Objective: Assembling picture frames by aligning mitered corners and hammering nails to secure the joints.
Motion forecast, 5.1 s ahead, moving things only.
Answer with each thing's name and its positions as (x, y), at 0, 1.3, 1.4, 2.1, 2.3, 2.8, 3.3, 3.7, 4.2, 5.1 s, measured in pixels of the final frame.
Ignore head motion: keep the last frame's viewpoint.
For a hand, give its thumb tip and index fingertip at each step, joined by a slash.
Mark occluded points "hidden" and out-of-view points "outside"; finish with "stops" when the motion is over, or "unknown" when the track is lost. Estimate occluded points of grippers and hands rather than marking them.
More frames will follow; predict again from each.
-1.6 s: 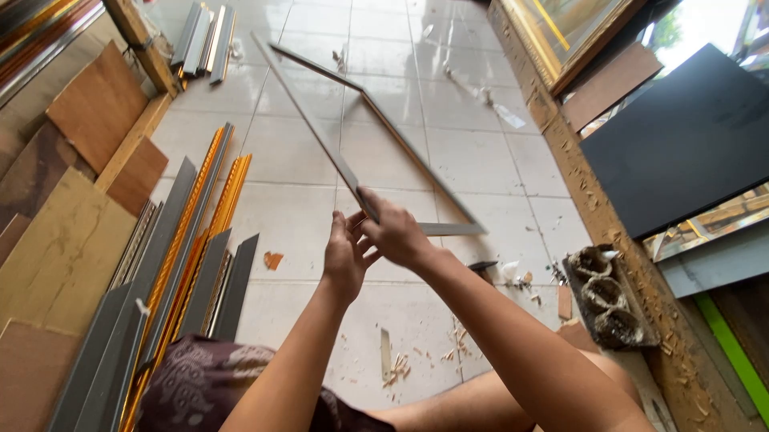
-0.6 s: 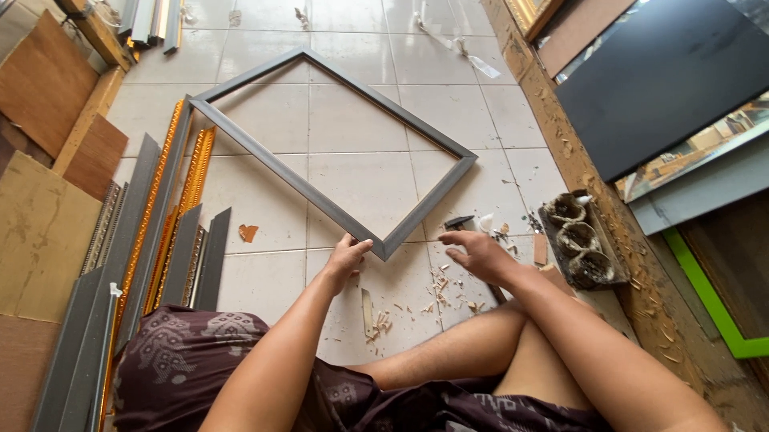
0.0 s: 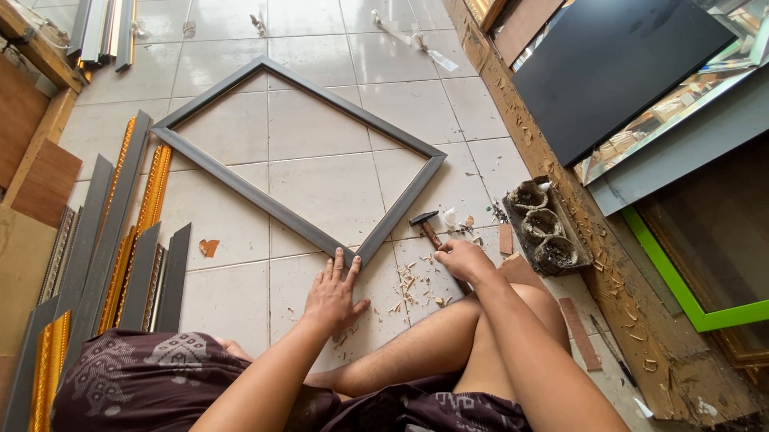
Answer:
small metal nail: hidden hidden hidden hidden hidden (378, 240) (356, 241) (349, 238) (364, 253) (366, 246)
left hand: (369, 301)/(358, 259) (454, 287)/(455, 253) (454, 290)/(454, 255) (451, 299)/(452, 258) (451, 299)/(450, 260) (337, 269)/(342, 252) (347, 287)/(344, 253) (351, 289)/(347, 254) (347, 280)/(347, 252) (344, 289)/(350, 258)
right hand: (434, 255)/(437, 252) (454, 237)/(454, 227) (454, 238)/(453, 228) (454, 243)/(453, 235) (454, 245)/(454, 241) (386, 242)/(380, 235) (359, 243)/(354, 224) (353, 240)/(350, 216) (369, 252)/(365, 230) (367, 248)/(371, 245)

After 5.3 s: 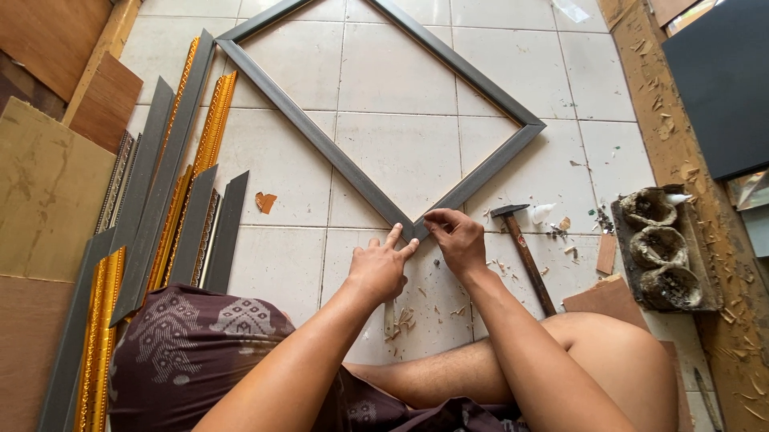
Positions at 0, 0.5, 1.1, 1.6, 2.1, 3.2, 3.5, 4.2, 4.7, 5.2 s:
small wooden-handled hammer: (526, 256) (526, 256) (526, 256) (522, 258) (497, 245) (449, 274) (449, 275) (449, 273) (451, 264) (450, 264)
right hand: (424, 220)/(424, 215) (420, 224)/(413, 199) (421, 227)/(427, 186) (504, 254)/(508, 232) (487, 242)/(491, 223) (433, 258)/(422, 228) (434, 257)/(424, 226) (434, 260)/(420, 228) (434, 254)/(426, 217) (434, 256)/(425, 220)

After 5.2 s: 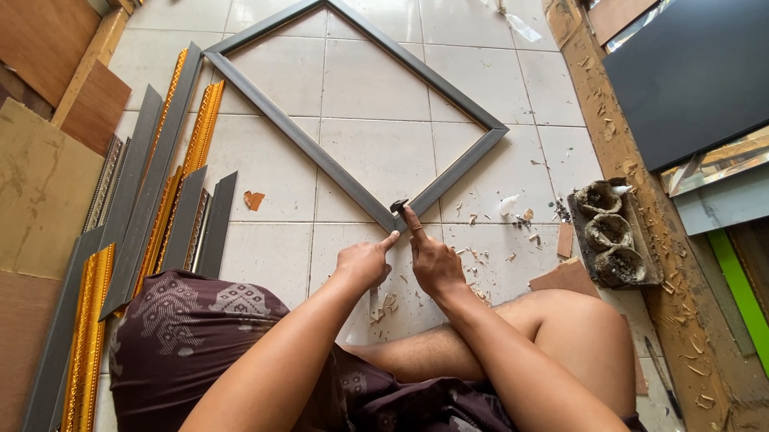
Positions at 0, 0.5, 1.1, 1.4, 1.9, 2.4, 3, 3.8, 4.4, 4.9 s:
small wooden-handled hammer: (429, 247) (432, 256) (469, 258) stops
small metal nail: hidden hidden hidden hidden hidden hidden (504, 228) (394, 213) (398, 216) (391, 223)
right hand: (415, 239)/(406, 208) (416, 244)/(406, 213) (463, 251)/(475, 237) (528, 236)/(522, 229) (517, 227)/(521, 225) (513, 227)/(513, 221) (507, 233)/(506, 233) (404, 216)/(393, 211) (402, 219)/(399, 188) (455, 245)/(475, 220)

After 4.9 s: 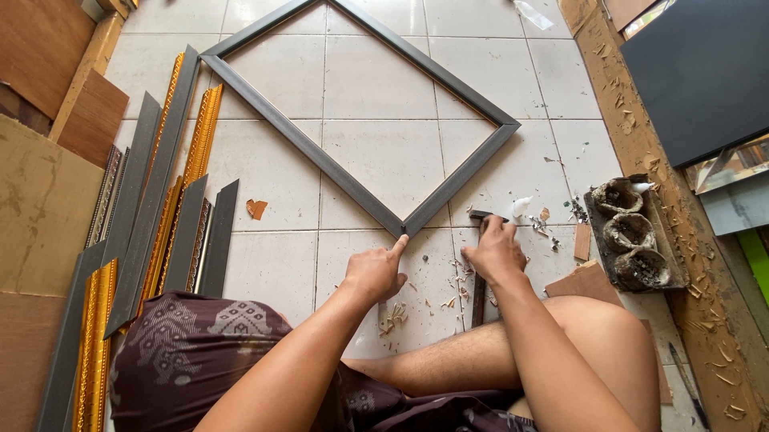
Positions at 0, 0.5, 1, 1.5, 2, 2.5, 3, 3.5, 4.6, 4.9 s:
gray rectangular picture frame: (362, 103) (362, 103) (362, 103) (362, 103) (362, 103) (362, 103) (362, 103) (362, 105) (434, 118) (408, 102)
small wooden-handled hammer: (484, 263) (451, 258) (437, 262) (438, 249) (434, 261) (432, 263) (438, 260) (471, 260) (442, 288) (442, 288)
left hand: (403, 278)/(404, 240) (393, 273)/(397, 243) (392, 273)/(394, 243) (392, 274)/(394, 243) (394, 275)/(396, 244) (393, 275)/(394, 243) (394, 277)/(395, 244) (384, 227)/(359, 226) (353, 203)/(355, 198) (276, 175)/(295, 189)
right hand: (466, 251)/(487, 224) (430, 245)/(426, 211) (416, 246)/(404, 220) (419, 233)/(415, 204) (415, 247)/(404, 222) (413, 248)/(402, 223) (414, 247)/(405, 222) (424, 259)/(445, 279) (553, 184)/(542, 186) (515, 206)/(468, 201)

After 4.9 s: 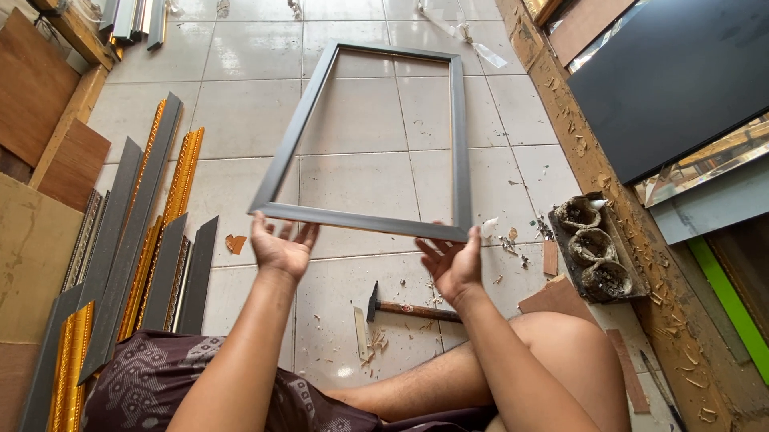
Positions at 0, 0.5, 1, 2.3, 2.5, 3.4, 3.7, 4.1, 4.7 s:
gray rectangular picture frame: (375, 137) (360, 152) (362, 145) (370, 143) stops
small wooden-handled hammer: (421, 311) (421, 311) (421, 311) (421, 311) (421, 311) (421, 311) (421, 311) (421, 311) (427, 271)
left hand: (252, 210)/(271, 223) (316, 235)/(295, 227) (322, 227)/(297, 231) (377, 305)/(373, 263) (376, 303)/(373, 261) (377, 305)/(374, 265) (378, 306)/(374, 265) (375, 303)/(375, 265) (368, 297)/(377, 266)
right hand: (479, 227)/(436, 225) (389, 262)/(385, 285) (431, 259)/(431, 258) (382, 250)/(377, 242) (384, 246)/(379, 239) (377, 253)/(373, 220) (378, 254)/(376, 222) (383, 292)/(385, 275) (404, 259)/(394, 236)

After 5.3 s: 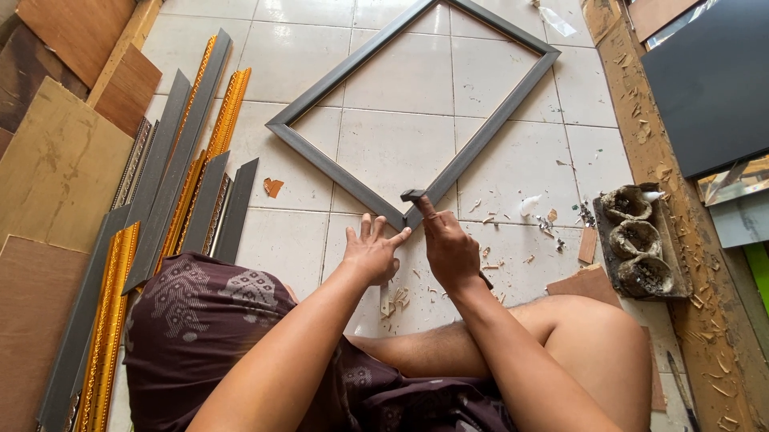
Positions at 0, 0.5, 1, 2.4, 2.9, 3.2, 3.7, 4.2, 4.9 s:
small wooden-handled hammer: (448, 239) (449, 253) (445, 245) (470, 260) stops
small metal nail: hidden hidden hidden hidden hidden hidden hidden (537, 221) (413, 213)
left hand: (396, 263)/(406, 233) (396, 262)/(406, 233) (395, 264)/(406, 234) (387, 269)/(393, 247) (334, 266)/(348, 210) (331, 274)/(361, 225) (390, 263)/(401, 224) (388, 271)/(405, 234) (386, 274)/(397, 231)
right hand: (429, 222)/(419, 193) (424, 235)/(410, 211) (422, 227)/(414, 195) (444, 266)/(438, 251) (516, 252)/(520, 227) (545, 247)/(547, 232) (558, 216)/(555, 212) (537, 223)/(539, 222) (417, 218)/(413, 209)

